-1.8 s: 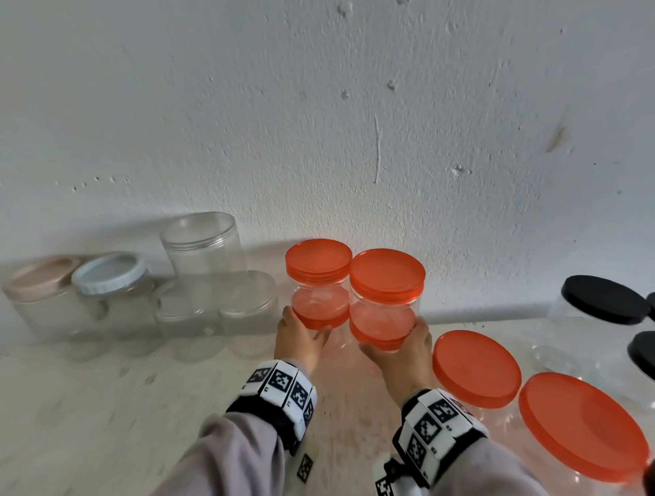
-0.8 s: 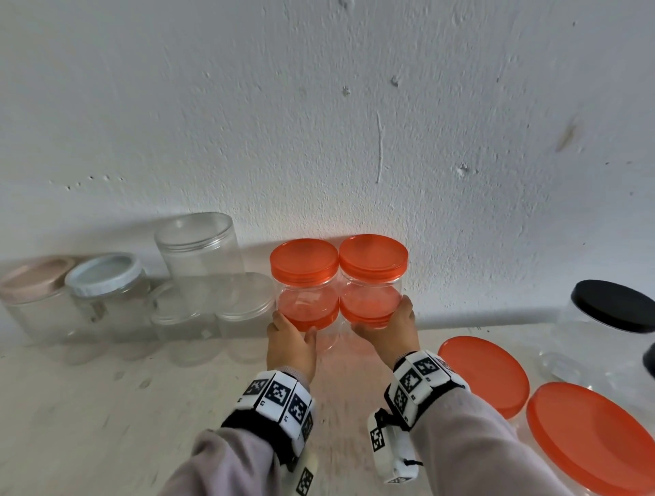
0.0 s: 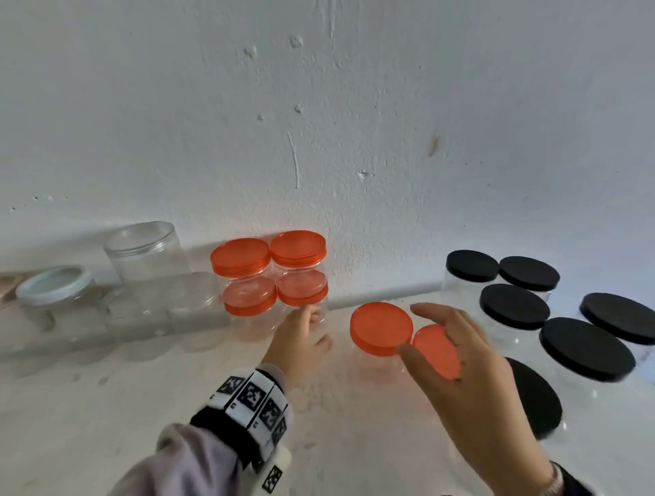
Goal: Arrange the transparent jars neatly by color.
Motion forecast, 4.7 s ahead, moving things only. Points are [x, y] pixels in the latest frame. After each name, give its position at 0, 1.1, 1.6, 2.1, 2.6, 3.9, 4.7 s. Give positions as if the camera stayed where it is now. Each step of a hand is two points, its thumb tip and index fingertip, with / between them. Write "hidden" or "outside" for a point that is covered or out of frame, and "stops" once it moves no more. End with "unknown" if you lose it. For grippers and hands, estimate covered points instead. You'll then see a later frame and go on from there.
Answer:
clear jar with orange lid: [381, 343] [389, 305] [469, 331] [452, 331] [374, 284] [352, 258] [351, 256]
clear jar with orange lid: [435, 363] [435, 363] [435, 363] [446, 384] [374, 327] [355, 291] [354, 283]
tall clear jar with black lid: [527, 411] [527, 415] [538, 417] [526, 416] [437, 328] [399, 270] [393, 265]
left hand: [332, 331]/[322, 307] [409, 311]/[366, 263] [488, 345]/[441, 268] [464, 393]/[422, 315] [391, 333]/[350, 298] [369, 293]/[334, 292] [370, 299]/[337, 289]
right hand: [395, 353]/[403, 319] [493, 411]/[520, 341] [498, 406]/[543, 338] [490, 416]/[523, 344] [414, 328]/[443, 280] [388, 272]/[422, 246] [390, 274]/[422, 244]

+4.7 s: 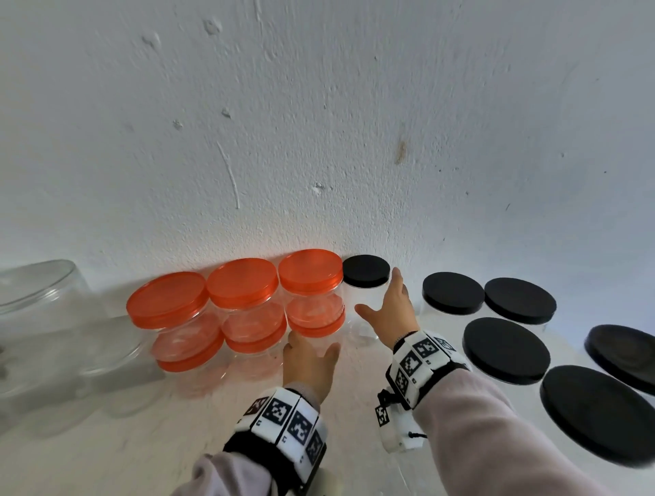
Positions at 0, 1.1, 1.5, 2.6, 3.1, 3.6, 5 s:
tall clear jar with black lid: [447, 314] [447, 314] [447, 314] [447, 314] [445, 322] [415, 284] [410, 272]
tall clear jar with black lid: [516, 310] [516, 310] [516, 310] [516, 310] [516, 310] [516, 310] [496, 316]
tall clear jar with black lid: [497, 368] [498, 381] [435, 367] [337, 360] stops
tall clear jar with black lid: [585, 435] [578, 447] [574, 449] [401, 349] stops
left hand: [335, 340]/[298, 326] [533, 369]/[486, 307] [466, 355]/[418, 295] [359, 338]/[319, 299] [359, 342]/[328, 303] [361, 342]/[329, 302] [360, 343]/[323, 299]
right hand: [359, 305]/[395, 266] [569, 450]/[590, 390] [568, 452]/[586, 391] [409, 311]/[423, 293] [427, 297]/[457, 291] [401, 270]/[423, 263] [482, 304]/[509, 287]

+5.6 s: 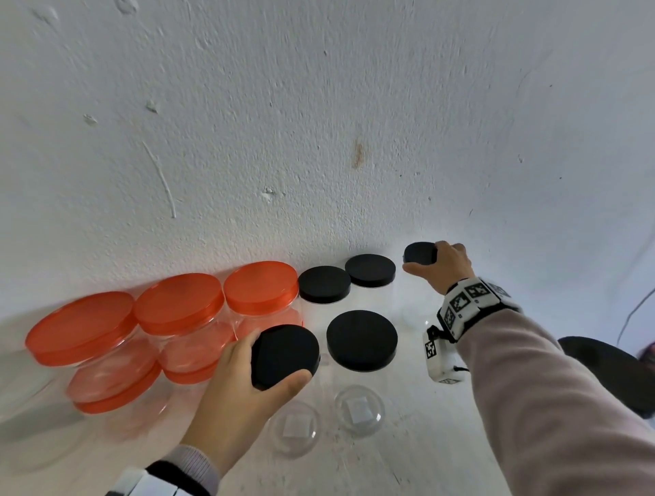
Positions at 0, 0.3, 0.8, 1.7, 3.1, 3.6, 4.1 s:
tall clear jar with black lid: [420, 281] [406, 281] [407, 279] [418, 270] stops
tall clear jar with black lid: [290, 388] [289, 387] [290, 389] [351, 354] stops
tall clear jar with black lid: [360, 371] [360, 371] [360, 371] [404, 327] stops
tall clear jar with black lid: [612, 373] [612, 373] [612, 373] [612, 373] [601, 413] [527, 364] [455, 315]
left hand: [312, 373]/[269, 317] [312, 373]/[270, 316] [314, 374]/[271, 317] [374, 339]/[317, 286] [371, 338]/[317, 291] [361, 322]/[324, 292] [362, 323]/[324, 292]
right hand: [404, 264]/[434, 255] [400, 269]/[414, 262] [406, 264]/[419, 236] [388, 317]/[410, 278] [575, 387]/[596, 341] [501, 349]/[517, 307] [443, 300]/[452, 273]

